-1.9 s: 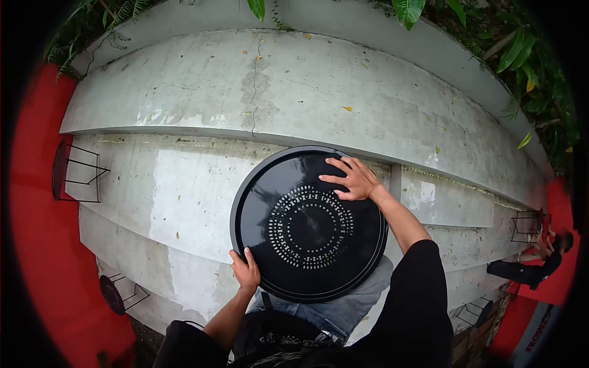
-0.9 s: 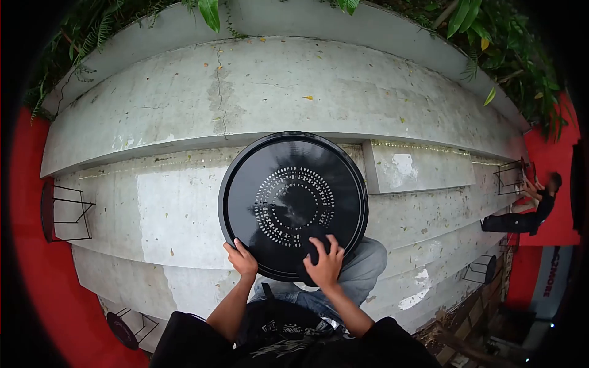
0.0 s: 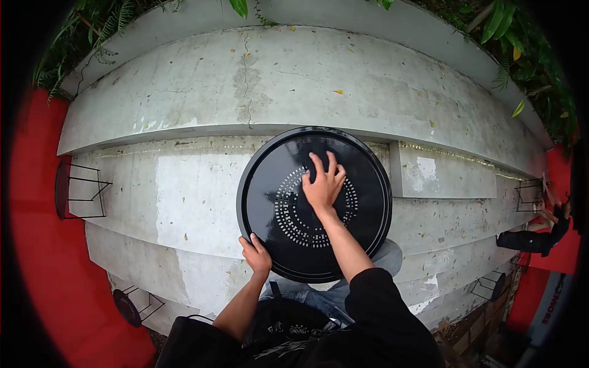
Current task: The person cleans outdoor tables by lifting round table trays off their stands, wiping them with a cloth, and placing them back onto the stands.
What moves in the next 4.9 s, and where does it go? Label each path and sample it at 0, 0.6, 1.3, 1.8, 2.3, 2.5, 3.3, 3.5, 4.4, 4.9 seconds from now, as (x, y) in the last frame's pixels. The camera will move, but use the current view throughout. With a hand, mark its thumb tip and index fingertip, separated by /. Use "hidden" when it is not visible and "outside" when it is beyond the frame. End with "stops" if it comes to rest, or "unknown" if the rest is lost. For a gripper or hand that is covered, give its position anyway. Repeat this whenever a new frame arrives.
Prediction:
dark cloth with blue print: (320, 166) (315, 172) (380, 162) (261, 150) (322, 227) (339, 243) (343, 329) (351, 351) outside outside
round black perforated tray: (315, 205) (328, 216) (327, 208) (334, 200) (338, 221) (340, 237) (332, 242) (348, 261) stops
left hand: (252, 234)/(248, 237) (254, 232)/(250, 237) (257, 233)/(251, 235) (257, 233)/(250, 236) (251, 234)/(254, 238) (252, 235)/(254, 239) (255, 242)/(259, 237) (274, 266)/(279, 267) outside outside
right hand: (310, 177)/(313, 160) (305, 189)/(309, 171) (372, 168)/(381, 155) (254, 163)/(252, 146) (314, 248)/(315, 232) (326, 259)/(333, 244) (349, 335)/(348, 322) (358, 353)/(359, 345) outside outside

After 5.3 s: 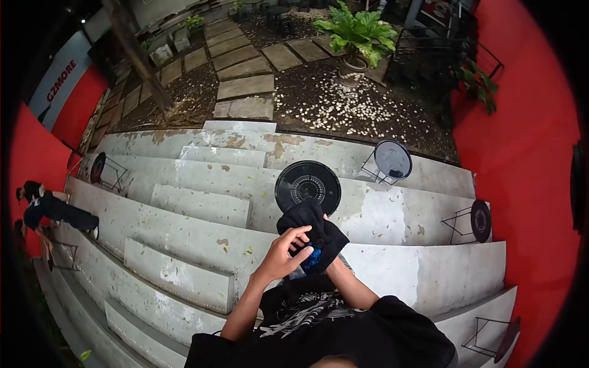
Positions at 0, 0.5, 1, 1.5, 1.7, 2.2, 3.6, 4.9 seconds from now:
dark cloth with blue print: (313, 236) (384, 213) (431, 187) (425, 178) (403, 160) (375, 132) (295, 134) (306, 164)
left hand: (312, 249)/(311, 229) (373, 212)/(364, 208) (423, 186)/(417, 185) (406, 172)/(405, 172) (368, 166)/(367, 166) (334, 184)/(335, 186) (336, 195)/(335, 197) (337, 172)/(334, 174)
right hand: (326, 215)/(306, 222) (398, 202)/(384, 192) (435, 182)/(426, 175) (430, 170)/(423, 163) (408, 153)/(402, 149) (376, 125)/(371, 125) (290, 133)/(288, 136) (308, 160)/(313, 166)

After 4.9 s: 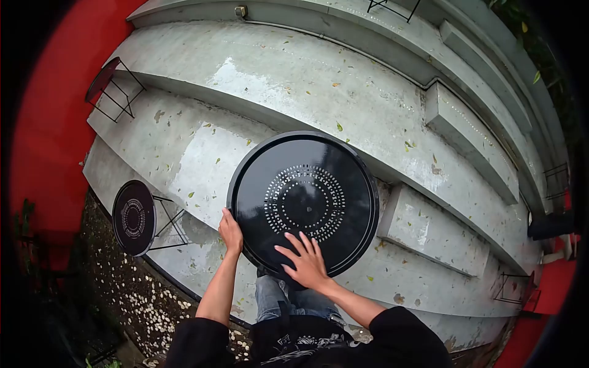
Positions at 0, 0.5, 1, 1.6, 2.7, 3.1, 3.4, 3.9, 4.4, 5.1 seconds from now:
dark cloth with blue print: (293, 255) (309, 148) (245, 183) (362, 209) (290, 130) (320, 228) (332, 205) (244, 190) (343, 184) (292, 240)
round black perforated tray: (304, 204) (299, 195) (299, 189) (303, 190) (295, 182) (298, 181) (298, 181) (293, 180) (300, 181) (300, 181)
left hand: (224, 209)/(232, 214) (241, 204)/(232, 209) (242, 205)/(230, 208) (242, 204)/(236, 210) (241, 199)/(233, 203) (241, 198)/(235, 202) (241, 197)/(234, 201) (230, 204)/(233, 201) (234, 203)/(237, 202) (251, 227)/(244, 225)
right hand: (285, 263)/(278, 243) (306, 138)/(313, 124) (239, 180)/(233, 170) (371, 196)/(379, 184) (288, 125)/(291, 112) (324, 218)/(333, 204) (335, 187)/(352, 175) (236, 195)/(242, 175) (332, 185)/(347, 171) (291, 229)/(284, 217)

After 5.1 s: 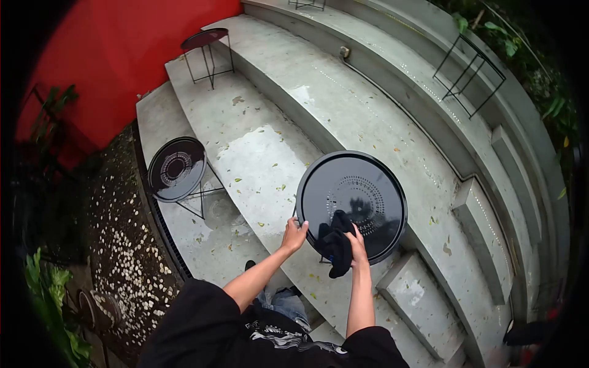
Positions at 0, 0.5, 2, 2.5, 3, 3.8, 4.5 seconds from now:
dark cloth with blue print: (337, 243) (240, 257) (150, 166) (177, 177) (171, 183) (166, 185) (186, 144)
left hand: (304, 223)/(294, 220) (213, 251)/(219, 249) (106, 199)/(110, 202) (91, 236)/(94, 245) (100, 208)/(103, 218) (134, 166)/(136, 163) (155, 154)/(157, 155)
right hand: (341, 234)/(338, 224) (246, 253)/(236, 248) (147, 161)/(152, 157) (171, 177)/(186, 176) (169, 178)/(179, 175) (163, 182)/(173, 179) (182, 145)/(187, 141)

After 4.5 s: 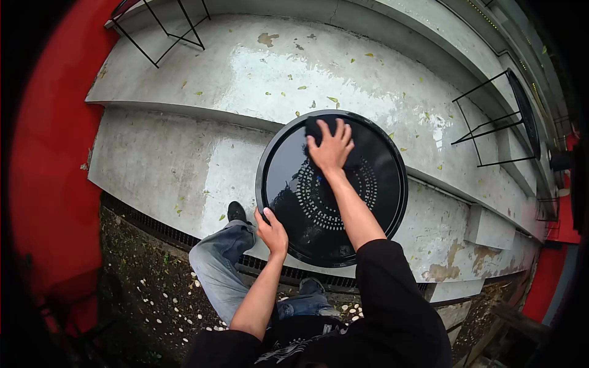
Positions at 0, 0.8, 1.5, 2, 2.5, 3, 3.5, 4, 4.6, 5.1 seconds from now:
dark cloth with blue print: (324, 133) (332, 128) (354, 128) (403, 176) (274, 213) (345, 177) (377, 226) (357, 130) (291, 216) (237, 138)
round black perforated tray: (331, 189) (332, 188) (333, 187) (334, 188) (331, 191) (333, 192) (336, 192) (332, 188) (350, 162) (350, 162)
left hand: (266, 209)/(258, 206) (275, 207)/(260, 210) (289, 207)/(265, 212) (290, 207)/(262, 210) (264, 211)/(266, 209) (262, 211)/(268, 212) (265, 211)/(266, 213) (264, 210)/(269, 215) (232, 203)/(234, 203) (106, 234)/(110, 235)
right hand: (312, 142)/(322, 126) (326, 133)/(334, 120) (351, 137)/(355, 121) (386, 163)/(397, 149) (281, 224)/(270, 207) (336, 184)/(346, 168) (373, 231)/(372, 212) (353, 136)/(362, 119) (280, 218)/(286, 195) (235, 105)/(255, 90)

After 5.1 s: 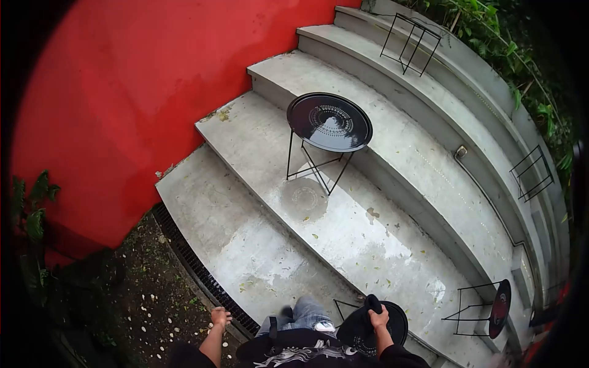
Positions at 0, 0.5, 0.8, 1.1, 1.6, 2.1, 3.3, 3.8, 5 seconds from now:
dark cloth with blue print: (363, 322) (358, 144) (335, 131) (336, 128) (331, 129) (321, 133) (341, 115) (311, 137) (305, 133)
round black perforated tray: (329, 121) (329, 121) (329, 121) (329, 121) (323, 126) (316, 129) (317, 135) (319, 128) (321, 132)
left hand: (222, 307)/(222, 307) (227, 240)/(229, 242) (251, 160)/(251, 163) (292, 131)/(285, 135) (292, 140)/(286, 137) (275, 123)/(277, 139) (278, 124)/(274, 124) (280, 119)/(275, 123) (281, 117)/(274, 124)
right hand: (369, 310)/(377, 304) (362, 140)/(373, 136) (332, 132)/(337, 124) (331, 129)/(340, 121) (323, 134)/(334, 126) (311, 139)/(320, 131) (337, 114)/(345, 112) (307, 144)/(311, 131) (295, 136)/(301, 126)

